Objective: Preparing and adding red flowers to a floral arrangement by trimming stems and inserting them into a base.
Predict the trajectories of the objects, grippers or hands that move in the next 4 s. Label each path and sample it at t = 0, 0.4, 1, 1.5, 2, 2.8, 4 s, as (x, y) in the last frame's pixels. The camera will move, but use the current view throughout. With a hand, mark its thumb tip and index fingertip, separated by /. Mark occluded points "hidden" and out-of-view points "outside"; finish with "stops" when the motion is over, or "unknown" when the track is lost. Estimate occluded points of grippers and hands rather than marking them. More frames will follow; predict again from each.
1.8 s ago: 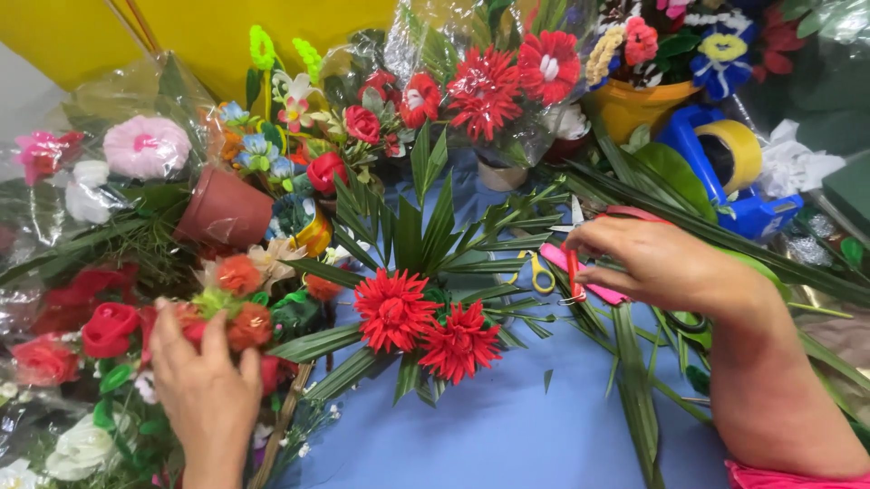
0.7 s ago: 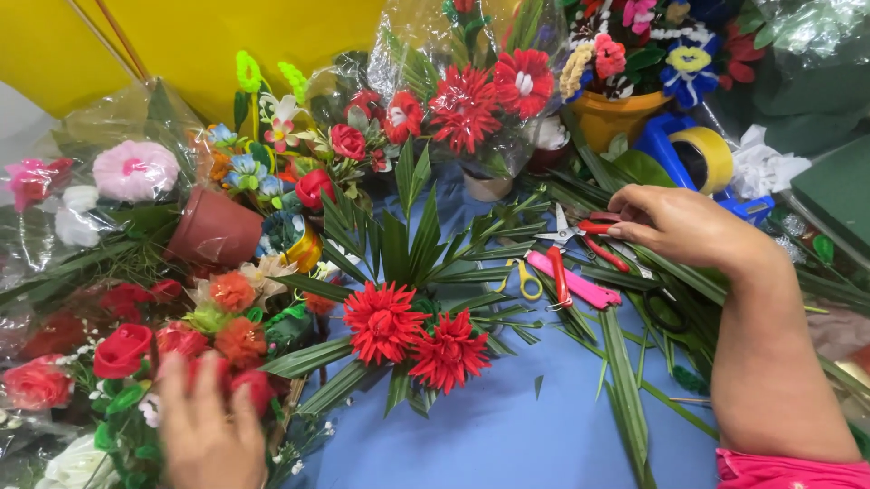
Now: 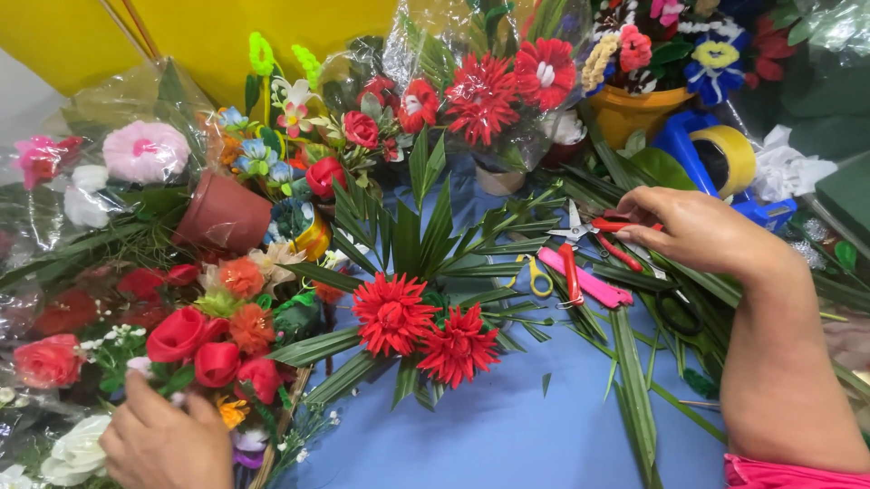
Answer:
red rose with green pipe-cleaner stem: (177, 334) (10, 363) (99, 340) (176, 336) (16, 370) (142, 329) (168, 324)
pinkish-red lily flower: (213, 329) (57, 349) (140, 330) (111, 338) (79, 348) (185, 335) (199, 340)
left hand: (186, 393)/(131, 377) (59, 418)/(49, 427) (142, 388)/(99, 382) (185, 394)/(147, 382) (85, 398)/(42, 427) (176, 386)/(125, 391) (171, 410)/(143, 404)

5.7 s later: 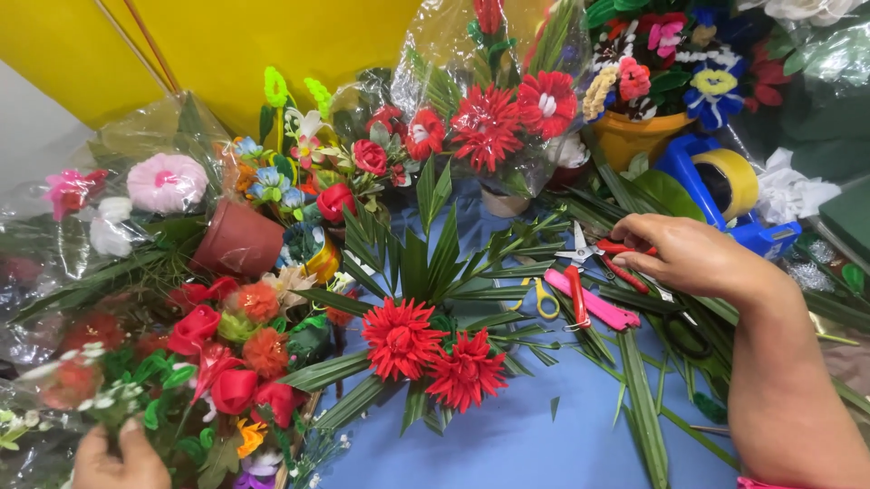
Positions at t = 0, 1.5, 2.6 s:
left hand: (127, 424)/(122, 425) (107, 478)/(103, 458) (143, 431)/(60, 430)

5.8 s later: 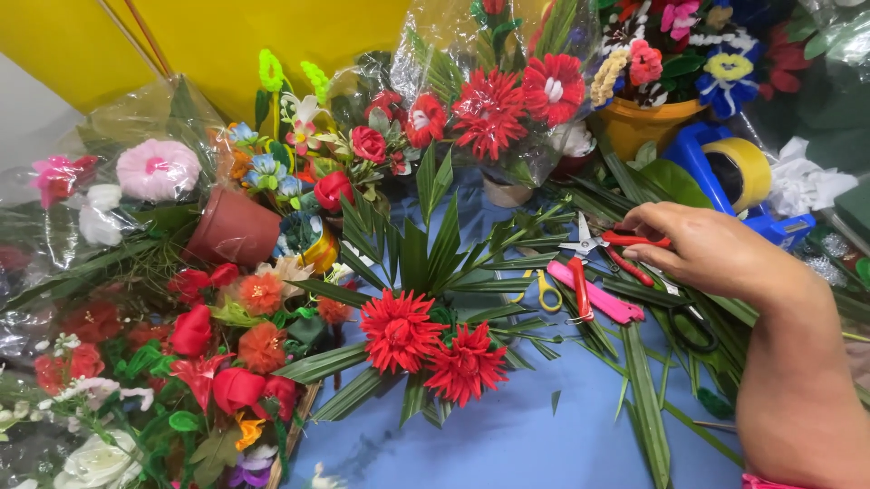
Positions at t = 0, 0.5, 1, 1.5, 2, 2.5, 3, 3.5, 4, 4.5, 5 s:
sprig of small white flowers: hidden hidden (417, 344) (574, 313) (680, 332) (671, 332) (676, 332) (681, 338) (694, 353) (614, 339) (498, 272)
right hand: (623, 253)/(628, 237) (624, 254)/(625, 237) (605, 304)/(582, 280) (580, 324)/(558, 252) (658, 347)/(630, 330) (651, 355)/(623, 330) (660, 348)/(626, 329) (658, 358)/(625, 329) (659, 380)/(628, 344) (583, 362)/(554, 321) (574, 332)/(566, 256)

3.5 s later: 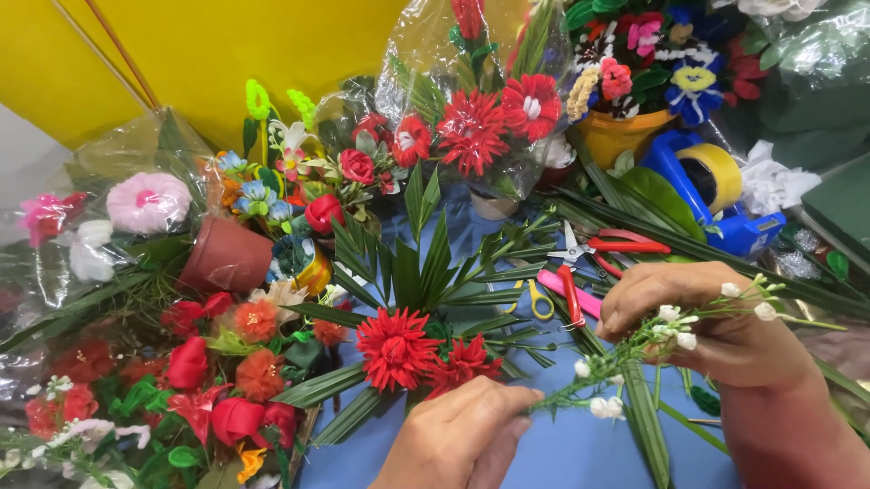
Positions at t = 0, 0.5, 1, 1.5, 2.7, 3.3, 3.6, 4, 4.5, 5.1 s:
sprig of small white flowers: (662, 334) (673, 349) (593, 341) (480, 282) (536, 304) (543, 301) (540, 275) (525, 268) (472, 233) (436, 240)
left hand: (524, 416)/(534, 398) (501, 401)/(525, 383) (449, 400)/(467, 381) (361, 363)/(380, 348) (397, 356)/(413, 347) (415, 351)/(427, 342) (428, 330)/(443, 320) (415, 338)/(434, 320) (377, 329)/(394, 310) (366, 342)/(378, 329)
right hand: (642, 354)/(610, 329) (641, 374)/(612, 342) (571, 362)/(543, 325) (562, 335)/(550, 262) (509, 341)/(492, 297) (523, 341)/(521, 320) (520, 342)/(535, 323) (540, 336)/(534, 284) (578, 330)/(565, 269) (605, 345)/(594, 281)

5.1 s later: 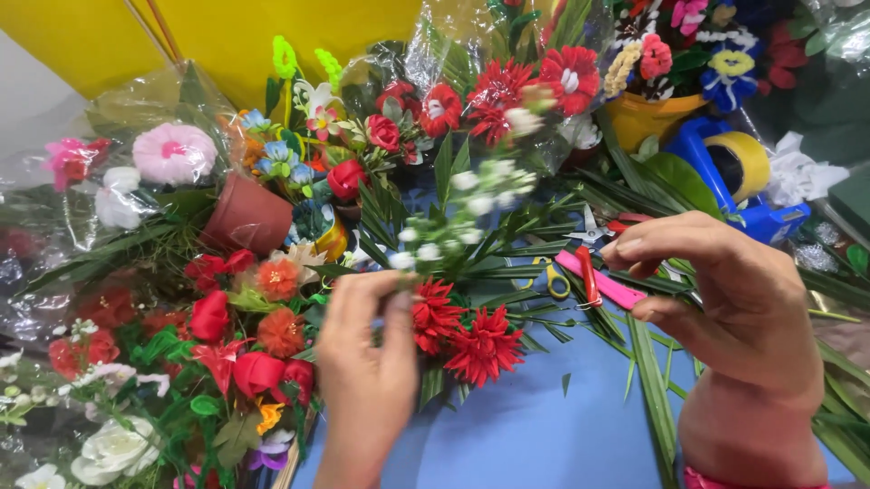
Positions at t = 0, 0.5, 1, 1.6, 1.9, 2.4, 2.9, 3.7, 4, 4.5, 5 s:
pinkish-red lily flower: (219, 361) (219, 361) (219, 361) (176, 368) (144, 378) (207, 321) (200, 335) (249, 419) (321, 430) (353, 388) (361, 364)
sprig of small white flowers: (478, 197) (102, 339) (147, 346) stops
slim red cutting tool: (589, 277) (589, 277) (589, 277) (589, 277) (589, 277) (589, 277) (589, 277) (589, 274) (588, 280) (597, 274) (606, 268)
pink utility knife: (604, 283) (604, 283) (604, 283) (604, 283) (604, 283) (604, 283) (604, 283) (604, 283) (582, 262) (593, 261) (607, 260)
red-handled pruning shears: (606, 231) (606, 231) (606, 231) (606, 231) (606, 231) (606, 231) (606, 231) (606, 231) (606, 231) (606, 231) (623, 225)
left hand: (401, 295)/(412, 284) (130, 427)/(114, 426) (199, 396)/(182, 393) (189, 395)/(177, 403) (144, 418)/(135, 409) (211, 356)/(201, 349) (211, 368)/(191, 366) (289, 433)/(296, 422) (357, 445)/(363, 436) (394, 410)/(387, 384) (398, 394)/(393, 368)
right hand: (643, 308)/(635, 246) (632, 326)/(619, 270) (625, 330)/(609, 275) (626, 328)/(607, 274) (624, 327)/(605, 273) (623, 331)/(606, 274) (626, 322)/(612, 268) (591, 280)/(585, 278) (579, 276)/(569, 279) (558, 288)/(552, 292) (560, 295)/(553, 285)

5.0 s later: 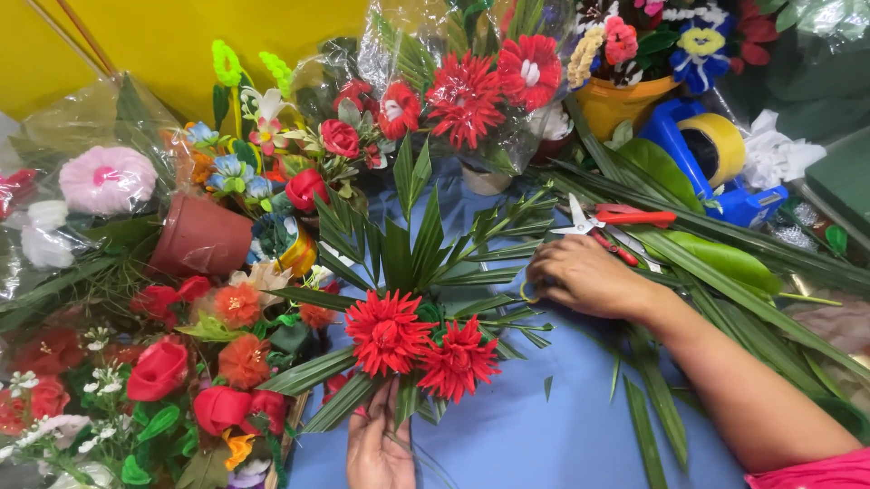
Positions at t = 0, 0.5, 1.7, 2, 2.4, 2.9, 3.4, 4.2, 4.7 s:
pinkish-red lily flower: (336, 384) (338, 379) (357, 351) (353, 349) (344, 376) (358, 360) (361, 353) (355, 418) (550, 420)
pink utility knife: (573, 272) (588, 275) (588, 275) (588, 275) (588, 275) (588, 275) (588, 275) (637, 323) (620, 321)
small yellow-handled scissors: (530, 289) (560, 269) hidden hidden (554, 273) hidden hidden (560, 292) (562, 307)
arrangement of two red flowers and palm leaves: (420, 322) (419, 322) (432, 302) (430, 301) (426, 318) (431, 304) stops
left hand: (379, 410)/(373, 382) (383, 405)/(378, 393) (401, 377)/(394, 351) (399, 376)/(388, 357) (385, 391)/(376, 372) (394, 375)/(390, 354) (395, 368)/(394, 348) (388, 440)/(400, 424) (518, 437)/(536, 365)
right hand: (539, 294)/(532, 284) (529, 311)/(495, 293) (536, 296)/(507, 282) (535, 297)/(505, 290) (535, 298)/(501, 296) (529, 292)/(502, 283) (536, 288)/(506, 281) (560, 283)/(541, 282) (546, 471)/(548, 468)

